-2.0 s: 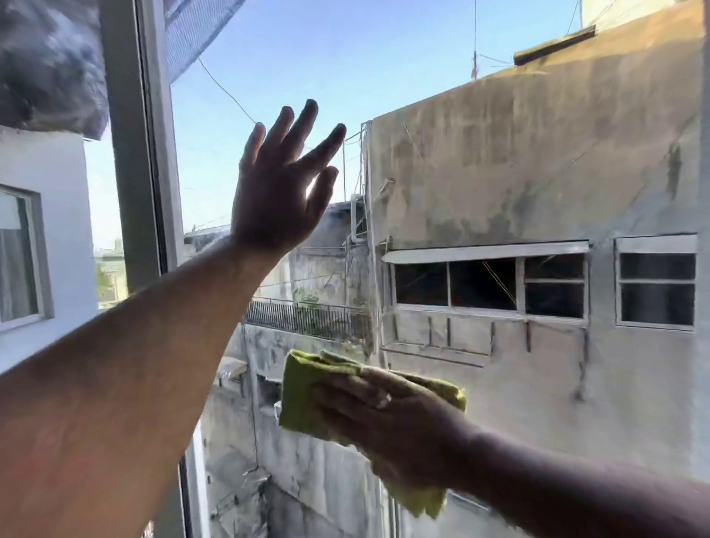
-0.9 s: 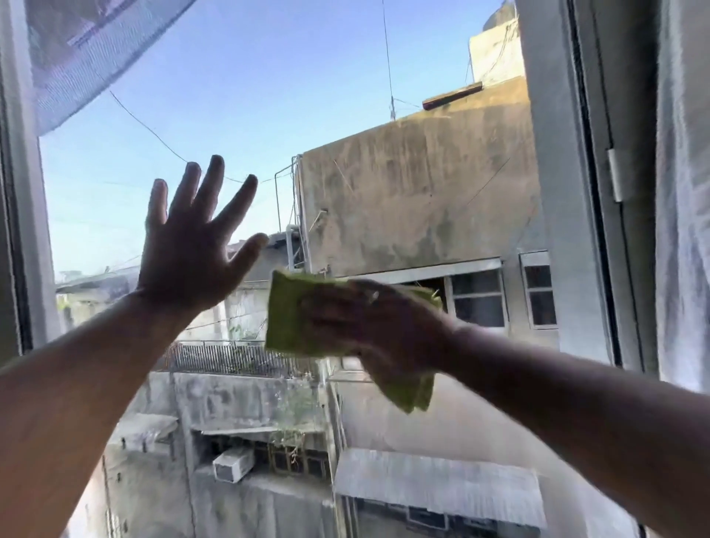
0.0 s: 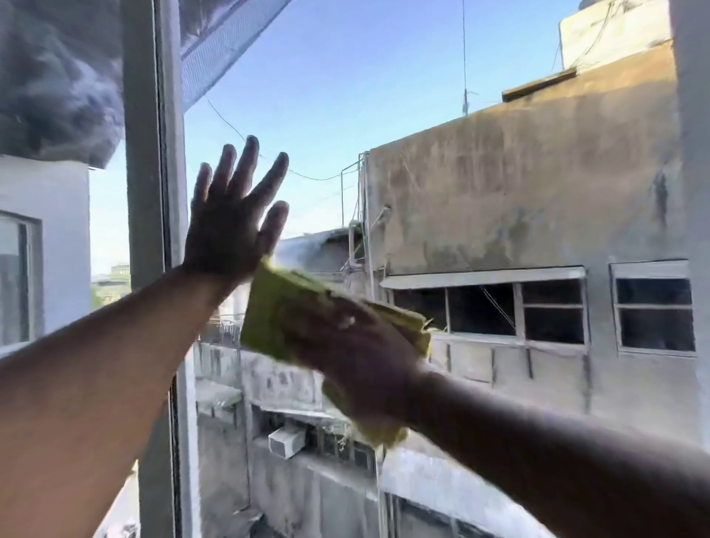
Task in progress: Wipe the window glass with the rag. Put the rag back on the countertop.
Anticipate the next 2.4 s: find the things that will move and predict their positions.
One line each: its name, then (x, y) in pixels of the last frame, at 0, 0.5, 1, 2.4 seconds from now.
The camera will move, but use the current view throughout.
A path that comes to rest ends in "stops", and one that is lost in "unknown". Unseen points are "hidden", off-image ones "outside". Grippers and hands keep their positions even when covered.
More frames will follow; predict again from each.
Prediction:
green folded rag: (333, 344) (438, 292) (587, 218) hidden

